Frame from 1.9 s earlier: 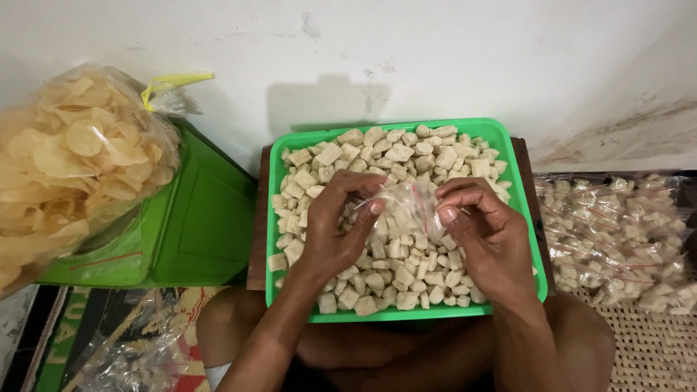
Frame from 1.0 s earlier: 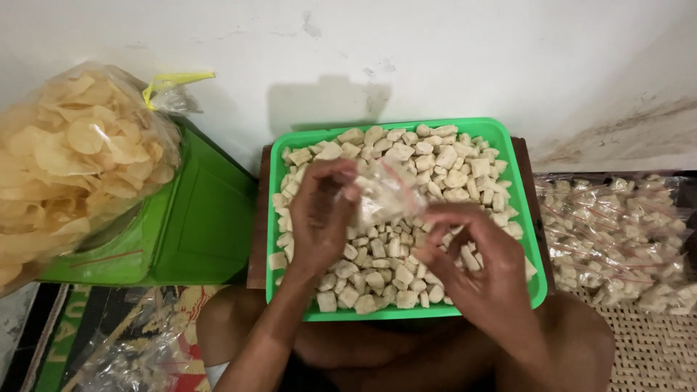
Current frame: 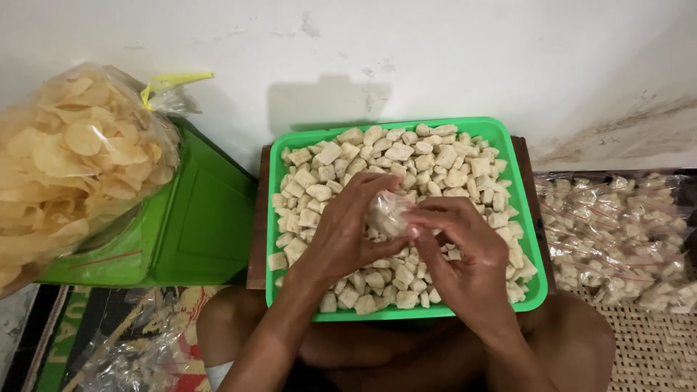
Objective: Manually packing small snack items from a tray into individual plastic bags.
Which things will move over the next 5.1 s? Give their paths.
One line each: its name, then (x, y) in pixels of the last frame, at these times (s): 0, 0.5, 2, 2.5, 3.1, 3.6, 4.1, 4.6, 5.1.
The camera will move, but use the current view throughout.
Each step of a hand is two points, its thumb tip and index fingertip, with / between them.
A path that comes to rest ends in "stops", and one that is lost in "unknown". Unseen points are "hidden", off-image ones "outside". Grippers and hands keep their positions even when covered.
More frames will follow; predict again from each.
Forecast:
small clear zip bag of snack cubes: (389, 215) (341, 192) (390, 222) (389, 218) (387, 215) (374, 215) (368, 205) stops
left hand: (409, 237)/(400, 181) (363, 212)/(352, 157) (404, 237)/(404, 193) (406, 245)/(398, 190) (403, 234)/(390, 192) (394, 229)/(385, 194) (383, 221)/(371, 182) (383, 222)/(375, 182) (391, 212)/(373, 181)
right hand: (410, 234)/(405, 217) (431, 231)/(431, 224) (417, 238)/(425, 218) (395, 244)/(395, 222) (393, 241)/(396, 207) (396, 246)/(388, 215) (393, 255)/(391, 231) (392, 255)/(397, 239) (408, 252)/(401, 235)

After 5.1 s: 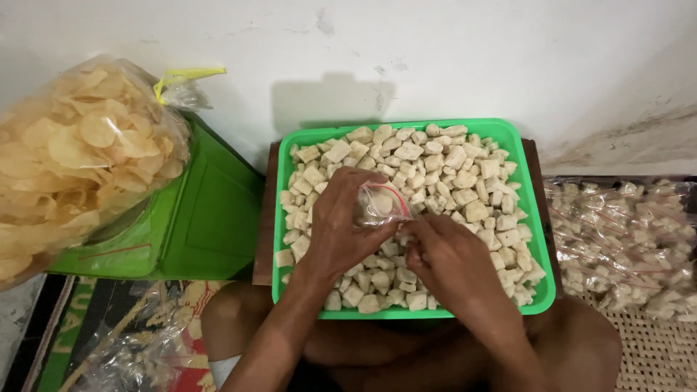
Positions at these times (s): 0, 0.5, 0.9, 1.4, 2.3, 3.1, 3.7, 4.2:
small clear zip bag of snack cubes: (381, 205) (392, 217) (395, 222) (392, 219) (392, 210) (387, 219) stops
pale snack cube: hidden (414, 225) (397, 223) (387, 225) (388, 215) (386, 217) stops
left hand: (401, 211)/(383, 180) (403, 228)/(400, 192) (404, 241)/(408, 198) (407, 245)/(408, 195) (402, 224)/(403, 189) (409, 227)/(400, 192) (419, 233)/(404, 203) (415, 229)/(403, 196)
right hand: (417, 252)/(410, 234) (426, 243)/(431, 229) (406, 239)/(407, 223) (401, 246)/(399, 223) (423, 233)/(414, 217) (403, 235)/(398, 223) (399, 250)/(397, 219) (433, 214)/(445, 201)

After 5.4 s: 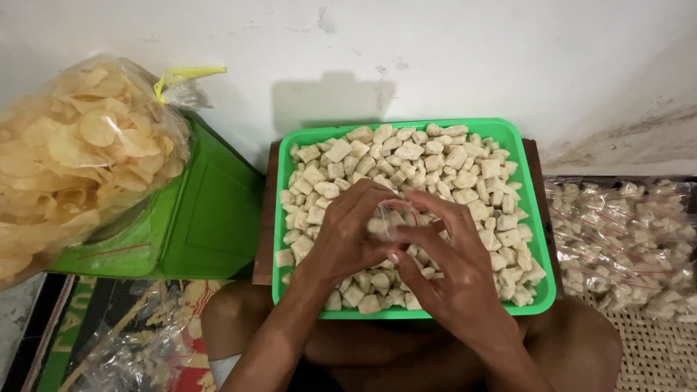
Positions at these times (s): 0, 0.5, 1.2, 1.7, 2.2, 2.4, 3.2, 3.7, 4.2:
small clear zip bag of snack cubes: (391, 221) (390, 223) (400, 221) (370, 190) (353, 189) (359, 203) (380, 213) (391, 224) (384, 222)
pale snack cube: hidden hidden hidden hidden hidden hidden (445, 222) (410, 216) hidden
left hand: (417, 251)/(400, 203) (418, 252)/(402, 203) (408, 244)/(405, 197) (394, 209)/(369, 176) (382, 200)/(345, 177) (389, 203)/(349, 191) (408, 223)/(393, 198) (405, 242)/(404, 204) (413, 237)/(401, 204)
right hand: (390, 254)/(392, 232) (386, 254)/(385, 236) (407, 239)/(395, 223) (433, 222)/(439, 198) (426, 220)/(426, 209) (426, 226)/(421, 219) (444, 229)/(457, 215) (410, 236)/(414, 215) (395, 247)/(402, 216)

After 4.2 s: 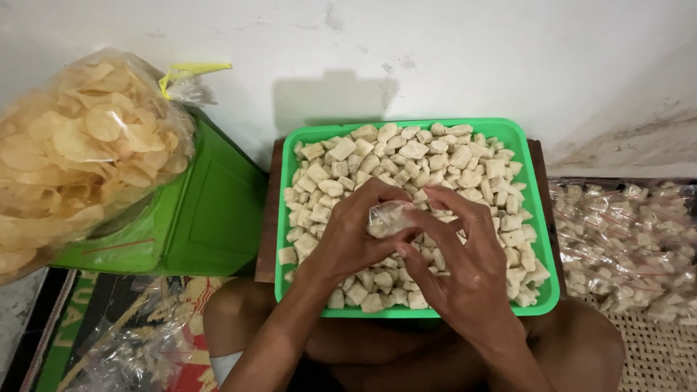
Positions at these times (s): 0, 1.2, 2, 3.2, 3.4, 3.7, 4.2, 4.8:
small clear zip bag of snack cubes: (389, 220) (394, 232) (382, 262) (386, 214) (383, 219) (382, 231) (379, 240) (378, 241)
left hand: (417, 236)/(406, 202) (427, 257)/(418, 191) (393, 287)/(404, 247) (371, 200)/(367, 190) (368, 204)/(364, 193) (371, 224)/(368, 214) (372, 234)/(370, 224) (375, 236)/(372, 225)
right hand: (400, 245)/(407, 213) (414, 238)/(404, 230) (414, 264)/(414, 263) (405, 212)/(411, 177) (402, 205)/(403, 200) (395, 220)/(395, 209) (385, 232)/(386, 226) (384, 232)/(386, 230)

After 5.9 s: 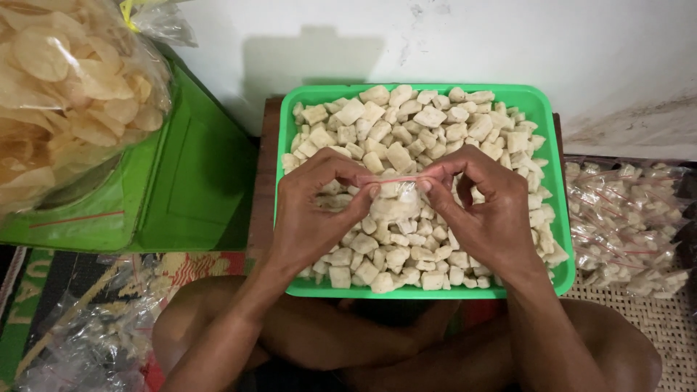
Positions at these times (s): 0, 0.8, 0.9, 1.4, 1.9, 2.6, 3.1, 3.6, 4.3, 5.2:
small clear zip bag of snack cubes: (395, 198) (395, 196) (395, 196) (393, 196) (392, 196) (680, 215) (657, 296) (644, 280) hidden hidden
left hand: (371, 195)/(369, 182) (368, 190)/(362, 183) (367, 190)/(362, 183) (366, 189)/(360, 183) (369, 192)/(362, 184) (350, 196)/(347, 180) unknown
right hand: (421, 185)/(428, 181) (424, 183)/(430, 178) (423, 183)/(429, 178) (421, 183)/(426, 179) (419, 183)/(424, 174) outside (689, 295)/(682, 293) (674, 283)/(682, 272) (533, 252)/(531, 231) (90, 379)/(87, 374)

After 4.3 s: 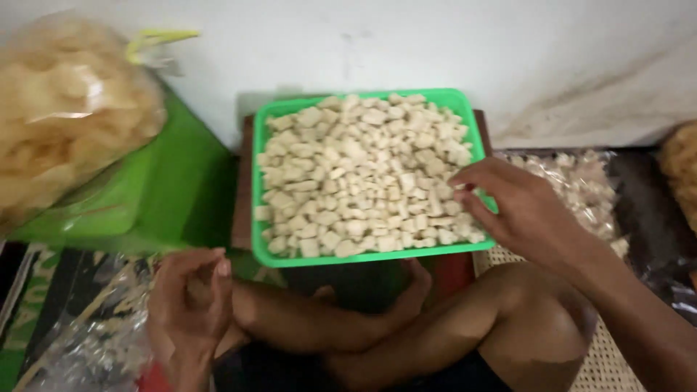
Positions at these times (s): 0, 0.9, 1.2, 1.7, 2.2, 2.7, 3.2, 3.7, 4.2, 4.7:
small empty clear zip bag: hidden hidden outside outside outside (143, 332) (190, 336) (239, 305) (315, 287) (334, 250)
left hand: (223, 265)/(214, 258) outside outside outside outside (144, 342)/(123, 336) (161, 346)/(152, 320) (212, 315)/(212, 278) (288, 303)/(296, 293) (332, 269)/(321, 266)
right hand: (462, 201)/(459, 186) (114, 331)/(111, 328) outside outside outside (159, 333)/(151, 314) (195, 334)/(194, 324) (252, 281)/(243, 273) (335, 255)/(328, 251) (335, 275)/(344, 246)

